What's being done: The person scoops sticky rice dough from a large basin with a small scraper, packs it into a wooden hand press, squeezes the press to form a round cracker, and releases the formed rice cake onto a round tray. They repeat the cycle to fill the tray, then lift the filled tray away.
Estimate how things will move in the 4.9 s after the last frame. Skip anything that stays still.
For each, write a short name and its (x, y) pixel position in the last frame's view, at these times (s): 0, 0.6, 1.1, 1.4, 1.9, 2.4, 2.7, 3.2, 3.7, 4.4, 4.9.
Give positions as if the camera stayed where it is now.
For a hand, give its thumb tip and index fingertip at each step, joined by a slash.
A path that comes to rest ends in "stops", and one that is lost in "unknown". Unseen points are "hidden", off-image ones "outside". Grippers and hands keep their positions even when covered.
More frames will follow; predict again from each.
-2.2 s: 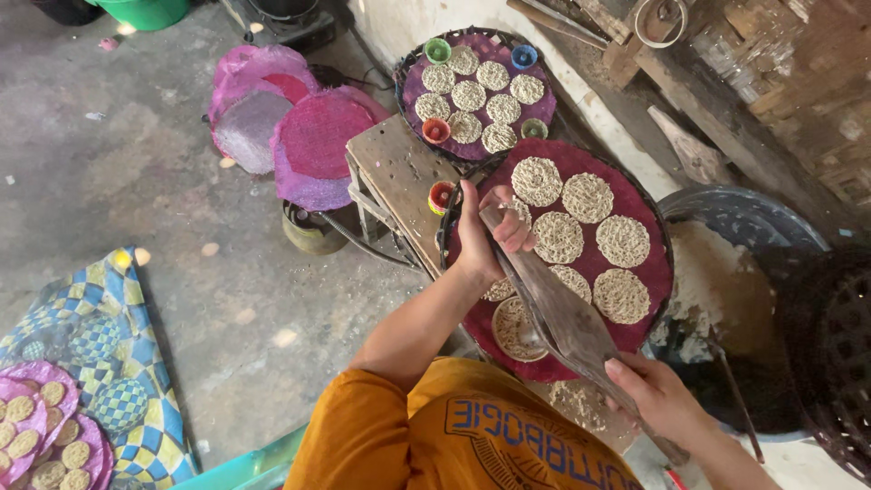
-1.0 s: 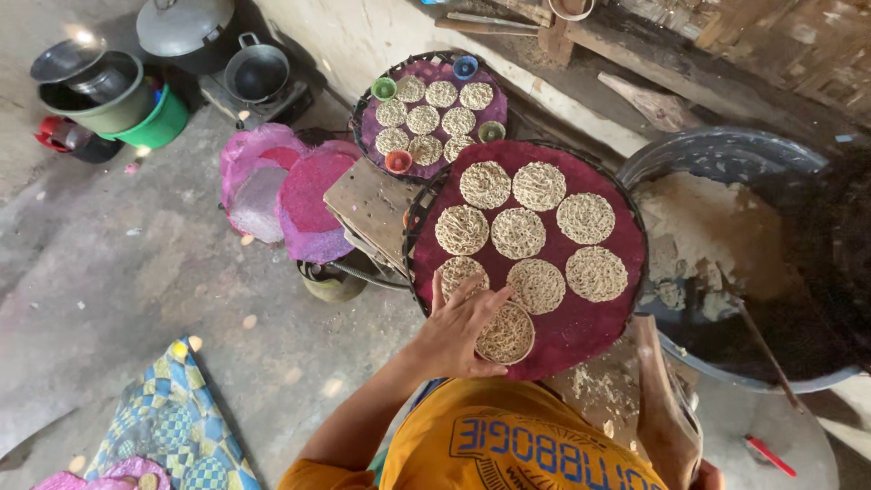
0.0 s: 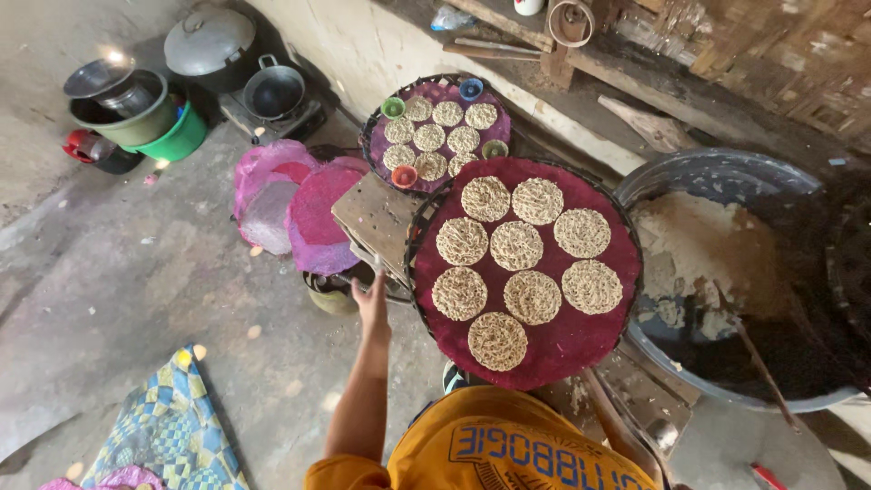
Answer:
wooden hand press: (629, 430) (618, 395) (616, 390) (621, 402) hidden hidden hidden hidden hidden hidden hidden
round tray with maroon cloth: (524, 269) (524, 269) (524, 269) (529, 271) (567, 288) (555, 288) (527, 271) stops
orange-brown plastic cup: (411, 233) (411, 233) (411, 233) (411, 233) (411, 233) (432, 236) (398, 203) (451, 234) (456, 270) (436, 261) (436, 261)
pink plastic cup: hidden hidden hidden hidden hidden hidden hidden hidden (406, 225) (523, 270) (586, 366)
bright green plastic cup: hidden hidden hidden hidden hidden hidden hidden hidden hidden (494, 263) (513, 267)
left hand: (380, 254)/(345, 260) (447, 260)/(420, 237) (448, 284)/(412, 234) (455, 288)/(427, 235) (458, 301)/(442, 247) (470, 270)/(468, 217) (442, 232)/(417, 190) (489, 277)/(482, 197) (431, 259)/(390, 191) (509, 306)/(519, 219) (514, 307)/(529, 219)
right hand: (638, 439)/(674, 426) (617, 399)/(653, 376) (607, 384)/(644, 357) (603, 387)/(643, 355) (598, 388)/(655, 376) (602, 421)/(648, 421) (666, 445)/(701, 456) (461, 270)/(483, 205) (458, 293)/(475, 240) (517, 307)/(553, 252) (565, 388)/(613, 338)

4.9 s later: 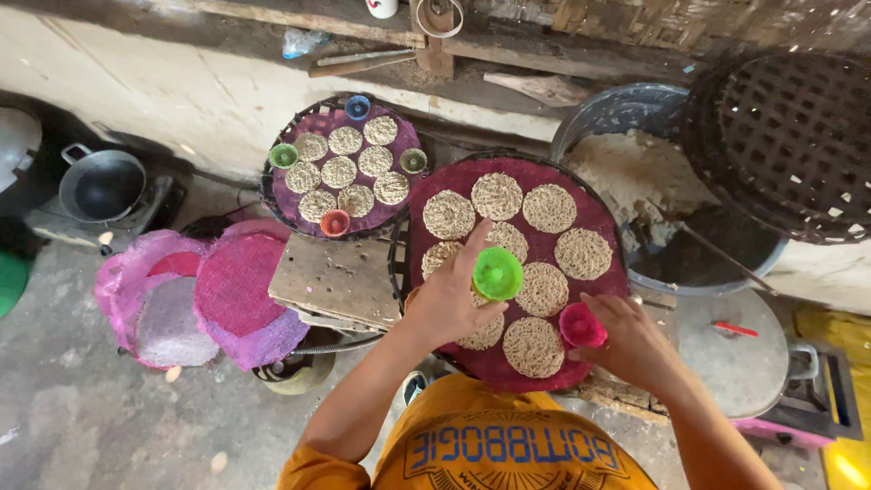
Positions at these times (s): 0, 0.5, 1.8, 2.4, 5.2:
round tray with maroon cloth: (512, 269) (512, 269) (512, 269) (512, 268) (306, 168)
bright green plastic cup: (497, 274) (563, 242) (599, 200) stops
yellow plastic cup: hidden (532, 260) (456, 172) (458, 159) (458, 159)
left hand: (504, 307)/(483, 219) (536, 282)/(539, 200) (452, 177)/(422, 124) (410, 264)/(405, 242) (255, 194)/(274, 176)
right hand: (571, 353)/(587, 289) (559, 257)/(571, 213) (626, 251)/(650, 223) (631, 269)/(622, 264) (721, 245)/(715, 239)

